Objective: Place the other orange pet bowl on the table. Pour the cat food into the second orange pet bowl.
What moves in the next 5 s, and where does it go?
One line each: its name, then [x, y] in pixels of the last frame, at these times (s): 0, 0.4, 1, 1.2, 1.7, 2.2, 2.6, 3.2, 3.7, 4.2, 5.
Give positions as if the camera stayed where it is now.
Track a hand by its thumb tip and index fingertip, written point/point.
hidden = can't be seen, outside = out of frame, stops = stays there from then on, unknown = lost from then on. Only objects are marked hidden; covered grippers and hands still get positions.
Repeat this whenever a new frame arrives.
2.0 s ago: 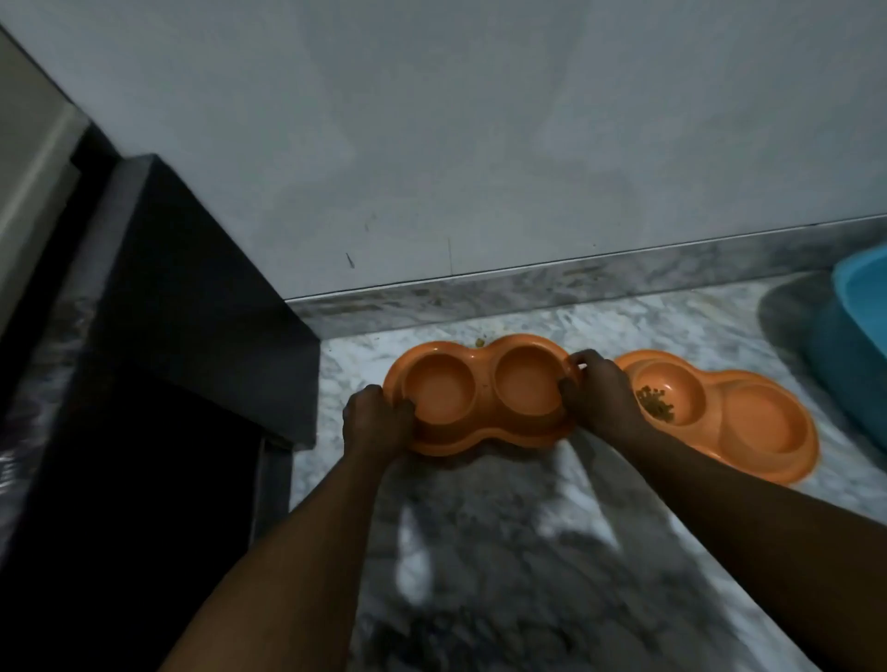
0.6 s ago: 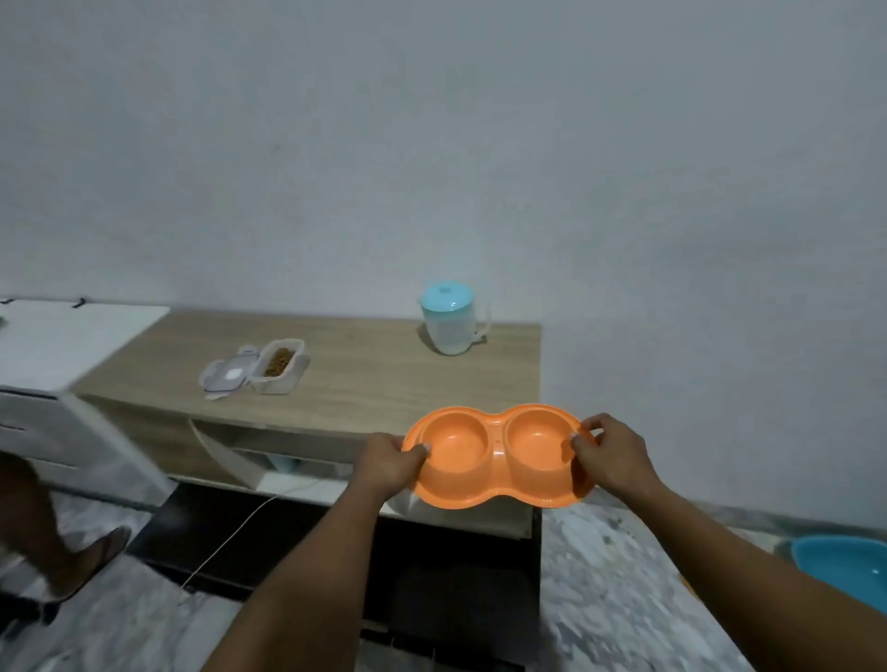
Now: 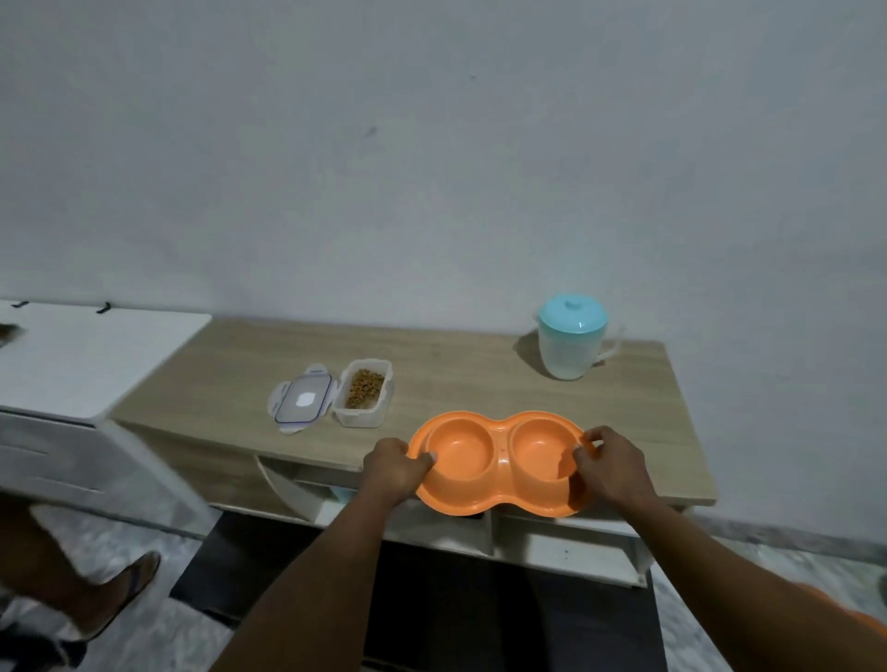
orange double pet bowl: [502, 461] [490, 423] [490, 411] [489, 410] [487, 409] [487, 409] [487, 409] [484, 415] [479, 416] [478, 414] [471, 412]
clear plastic cat food box: [364, 394] [364, 394] [364, 394] [364, 394] [364, 394] [364, 391] [384, 347] [486, 361] [474, 375] [466, 375] [462, 376]
left hand: [434, 453]/[418, 466] [436, 423]/[415, 422] [441, 410]/[423, 407] [440, 409]/[421, 400] [359, 351]/[359, 349] [346, 393]/[347, 392] [366, 355]/[365, 353] [429, 421]/[436, 395] [430, 436]/[437, 397] stops
right hand: [577, 445]/[586, 437] [552, 409]/[562, 402] [546, 402]/[559, 398] [541, 400]/[560, 400] [443, 349]/[447, 349] [377, 385]/[376, 392] [397, 343]/[399, 336] [505, 329]/[506, 342] [472, 341]/[490, 344] [461, 342]/[480, 344] [458, 343]/[477, 342]

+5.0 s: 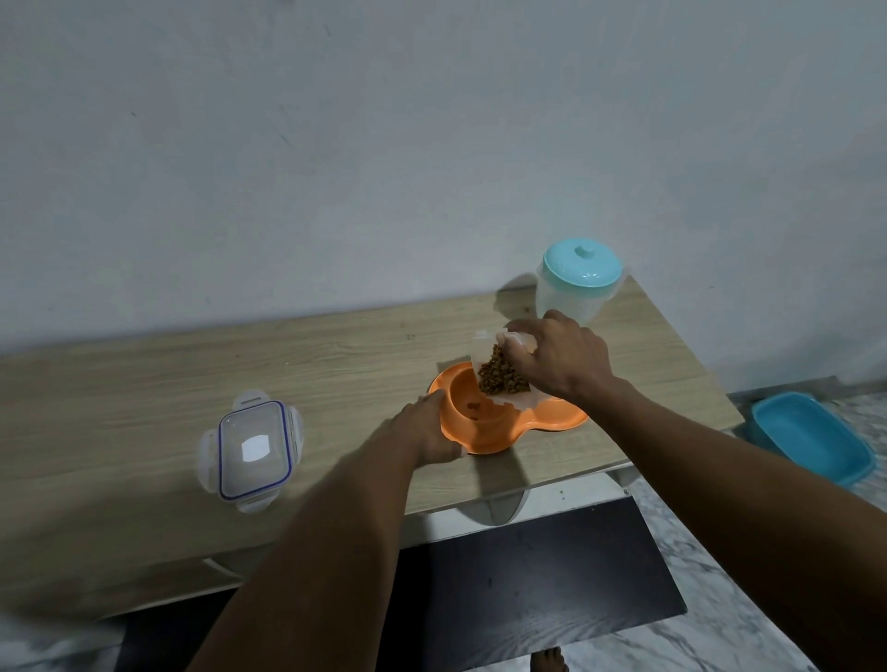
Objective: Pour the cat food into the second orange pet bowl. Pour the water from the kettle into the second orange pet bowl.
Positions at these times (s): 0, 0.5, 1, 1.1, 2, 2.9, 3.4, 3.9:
clear plastic cat food box: [507, 370] [507, 368] [508, 370] [509, 371] [501, 356] [350, 414] [349, 418] [343, 419]
left hand: [472, 456]/[455, 400] [470, 455]/[456, 397] [470, 456]/[455, 397] [469, 457]/[455, 398] [441, 370]/[437, 383] [310, 420]/[323, 403] [320, 407]/[313, 399] [490, 380]/[451, 340]
right hand: [503, 331]/[511, 322] [503, 332]/[512, 323] [502, 336]/[511, 324] [503, 335]/[511, 324] [540, 335]/[526, 336] [383, 421]/[382, 405] [383, 406]/[389, 396] [560, 317]/[553, 328]

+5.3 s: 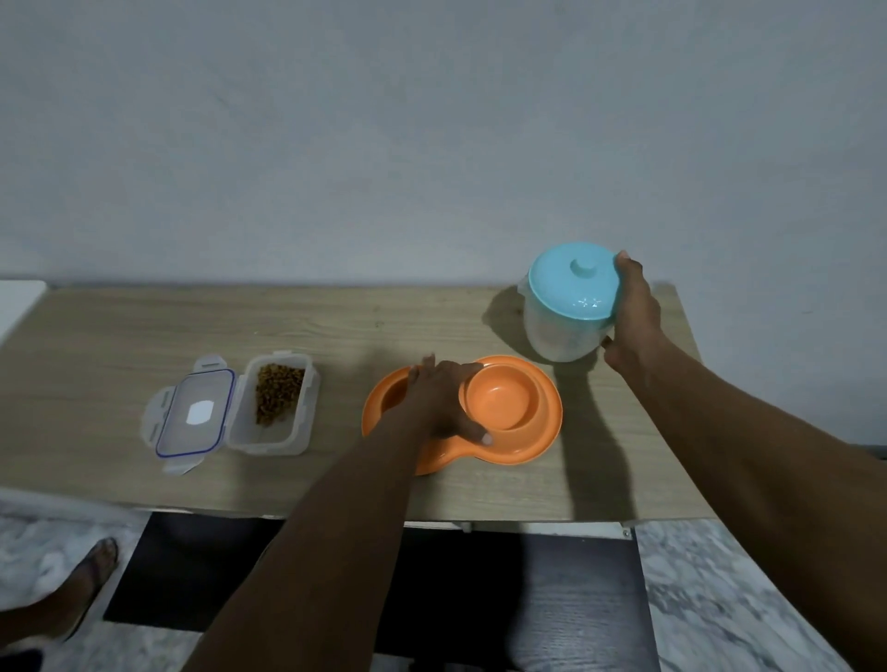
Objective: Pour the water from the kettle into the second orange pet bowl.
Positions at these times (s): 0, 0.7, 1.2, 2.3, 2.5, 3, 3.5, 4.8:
clear pitcher with blue lid: [571, 302] [569, 341] [568, 343] [581, 306] [581, 306] [573, 338] [594, 325] [579, 307]
left hand: [492, 442]/[480, 362] [489, 439]/[481, 360] [483, 438]/[479, 360] [485, 438]/[479, 359] [484, 438]/[479, 359] [484, 437]/[480, 361] [485, 438]/[479, 362] [406, 401]/[377, 384]
right hand: [616, 259]/[600, 273] [573, 299]/[595, 293] [562, 302]/[596, 286] [574, 257]/[612, 240] [574, 256]/[611, 239] [576, 293]/[597, 297] [631, 281]/[627, 305] [537, 389]/[561, 386]

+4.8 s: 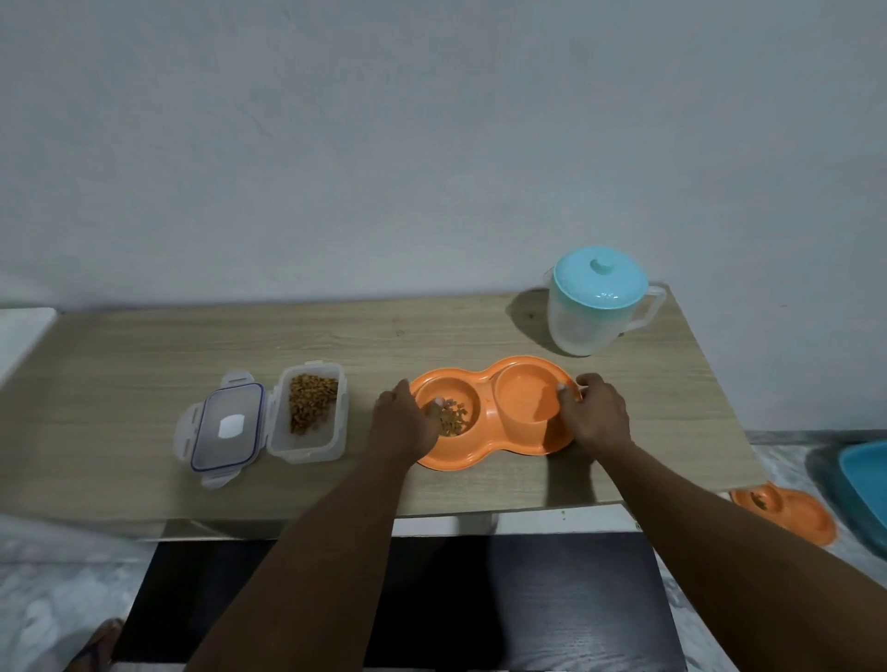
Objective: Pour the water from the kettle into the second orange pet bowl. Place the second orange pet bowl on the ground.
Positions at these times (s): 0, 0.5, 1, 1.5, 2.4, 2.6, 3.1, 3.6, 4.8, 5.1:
orange double pet bowl: [491, 410] [490, 410] [546, 414] [821, 563] outside outside outside [782, 540] [752, 543] [752, 543]
left hand: [439, 400]/[407, 388] [420, 399]/[397, 389] [472, 383]/[444, 358] [703, 482]/[649, 426] outside outside outside/[857, 496] [749, 523]/[723, 498] [725, 523]/[703, 496] [825, 527]/[791, 493]
right hand: [559, 383]/[579, 380] [564, 390]/[592, 375] [641, 405]/[678, 394] outside outside outside outside [828, 564]/[842, 561] [799, 555]/[816, 558] outside

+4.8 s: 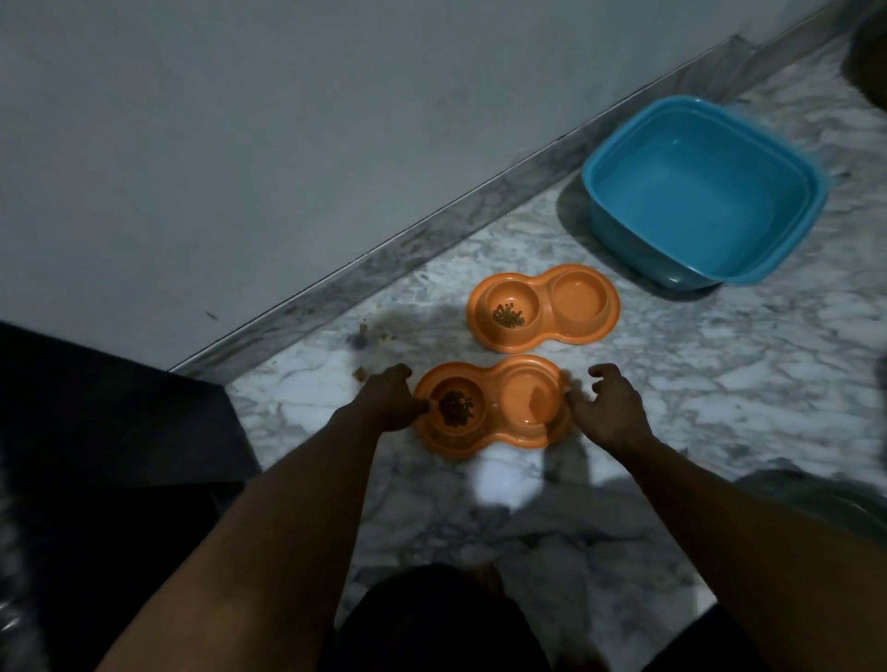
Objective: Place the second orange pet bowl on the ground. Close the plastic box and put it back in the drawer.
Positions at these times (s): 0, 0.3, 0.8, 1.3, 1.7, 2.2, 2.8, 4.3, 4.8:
left hand: [436, 407]/[403, 372] [414, 444]/[347, 341] unknown
right hand: [562, 392]/[591, 374] [643, 359]/[667, 312] unknown

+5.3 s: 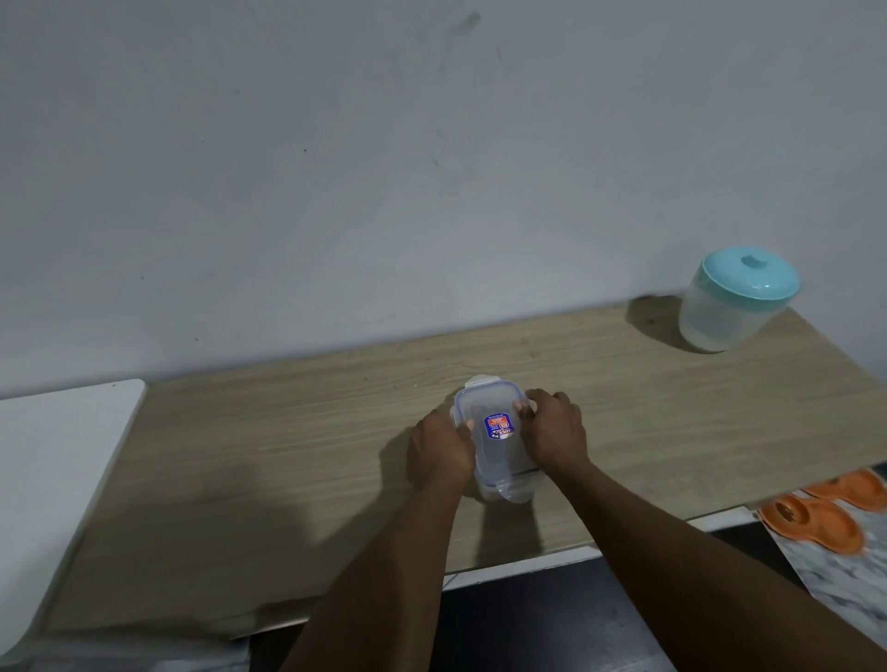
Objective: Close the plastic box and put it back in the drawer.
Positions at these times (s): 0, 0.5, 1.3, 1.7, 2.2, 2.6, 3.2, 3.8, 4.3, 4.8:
clear plastic cat food box: [502, 446] [502, 445] [501, 451] [501, 453] [503, 459] [502, 460] [503, 459] [499, 461] [515, 465] [515, 462]
clear box lid with blue seal: [499, 428] [499, 427] [498, 432] [498, 436] [502, 442] [501, 443] [500, 442] [500, 444] [517, 448] [515, 445]
left hand: [465, 423]/[450, 428] [474, 421]/[457, 433] [471, 427]/[465, 396] [471, 436]/[463, 405] [472, 434]/[466, 405] [472, 432]/[457, 409] [472, 438]/[449, 413] [486, 455]/[457, 446] [493, 461]/[461, 454] [489, 456]/[472, 456]
right hand: [522, 401]/[529, 398] [518, 398]/[527, 415] [525, 412]/[528, 417] [523, 414]/[530, 423] [526, 422]/[533, 428] [525, 431]/[538, 427] [526, 428]/[532, 428] [529, 424]/[557, 425] [546, 438]/[570, 434] [568, 446]/[581, 451]

